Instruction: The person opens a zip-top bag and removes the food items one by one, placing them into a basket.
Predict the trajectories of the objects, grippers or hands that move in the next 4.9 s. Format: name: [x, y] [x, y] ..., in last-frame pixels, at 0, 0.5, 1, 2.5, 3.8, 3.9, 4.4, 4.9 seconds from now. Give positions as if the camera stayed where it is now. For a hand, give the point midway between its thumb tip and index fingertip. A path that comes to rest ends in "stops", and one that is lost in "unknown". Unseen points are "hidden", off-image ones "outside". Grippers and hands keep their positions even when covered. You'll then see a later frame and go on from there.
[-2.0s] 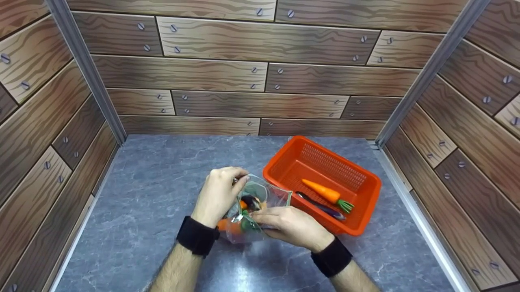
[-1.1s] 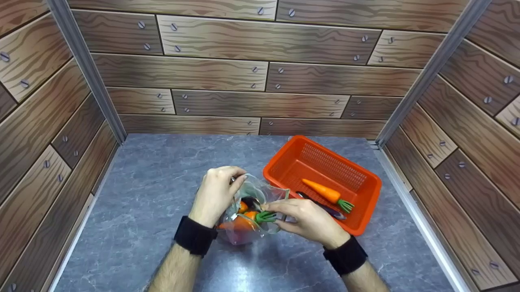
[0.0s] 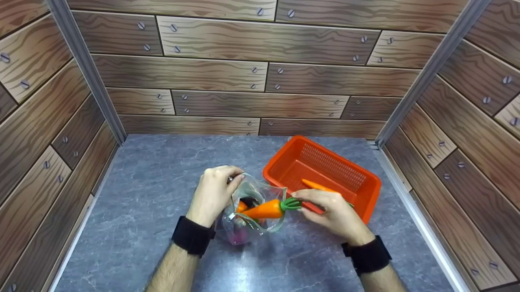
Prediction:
orange carrot with green top: [269, 210] [280, 200] [294, 194] [323, 181] [322, 184] [320, 184] [314, 184] [311, 186]
right hand: [302, 205] [316, 200] [331, 195] [366, 186] [355, 187] [352, 186] [341, 184] [340, 190]

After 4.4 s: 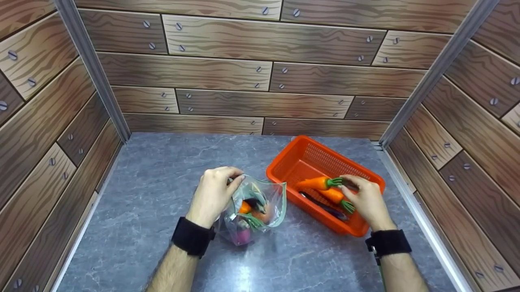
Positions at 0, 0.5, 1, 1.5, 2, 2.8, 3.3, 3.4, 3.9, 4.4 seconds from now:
right hand: [345, 184] [343, 190] [345, 202] [348, 208] [343, 194] [327, 186] [308, 192] [304, 192] [288, 198] [276, 207]

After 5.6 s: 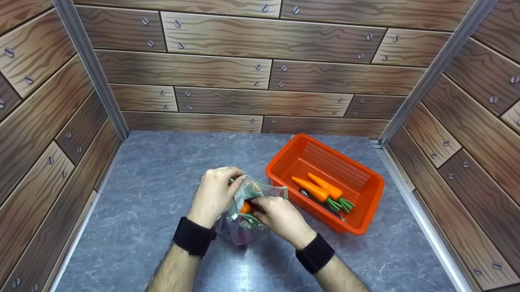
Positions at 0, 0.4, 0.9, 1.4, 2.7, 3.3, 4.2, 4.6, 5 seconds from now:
dark purple eggplant: [253, 204] [254, 203] [255, 201] [256, 202] [263, 198] [275, 190] [302, 173] [313, 167] [319, 167]
right hand: [261, 210] [265, 210] [265, 206] [259, 205] [281, 195] [300, 190] [331, 176] [338, 172] [344, 172]

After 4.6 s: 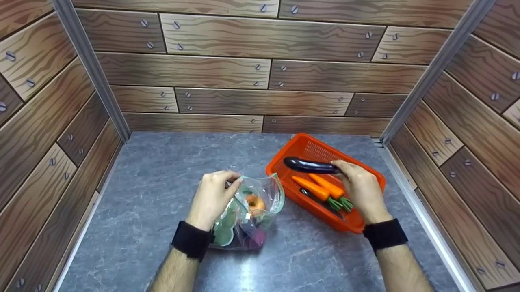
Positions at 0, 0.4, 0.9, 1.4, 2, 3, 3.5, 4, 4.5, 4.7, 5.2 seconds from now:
dark purple eggplant: [313, 166] [317, 167] [319, 174] [320, 176] [317, 181] stops
left hand: [250, 182] [250, 182] [250, 182] [250, 182] [249, 183] [250, 183] [250, 183] [250, 183] [254, 190] [255, 193] [257, 202]
right hand: [338, 171] [344, 171] [343, 177] [341, 182] [341, 187] [342, 193] [328, 181] [317, 176] [300, 189] [295, 196] [283, 209]

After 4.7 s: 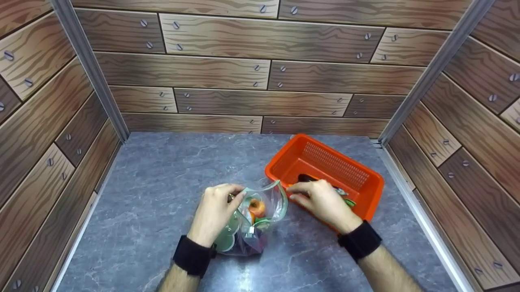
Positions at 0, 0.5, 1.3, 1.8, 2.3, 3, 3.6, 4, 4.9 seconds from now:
clear zip-top bag: [249, 221] [249, 224] [246, 227] [245, 226] [243, 211] [238, 204] stops
orange carrot with green top: [253, 218] [253, 218] [258, 214] [255, 213] [254, 199] [270, 178] [296, 162] [308, 155] [321, 161]
left hand: [254, 194] [257, 203] [257, 203] [256, 199] [253, 178] [242, 161] stops
right hand: [295, 197] [282, 210] [271, 223] [275, 220] [280, 200] [301, 183] [328, 170] [338, 167] [345, 171]

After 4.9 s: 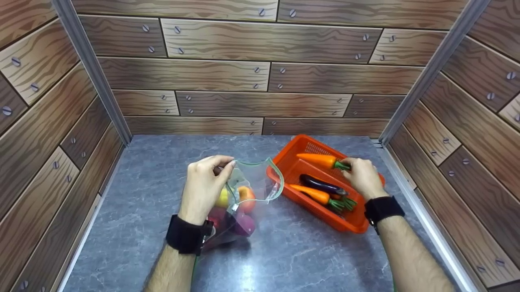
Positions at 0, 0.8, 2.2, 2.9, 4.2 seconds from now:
orange carrot with green top: [322, 161] [325, 173] stops
right hand: [346, 170] [347, 182] [335, 165] [313, 163] [276, 188]

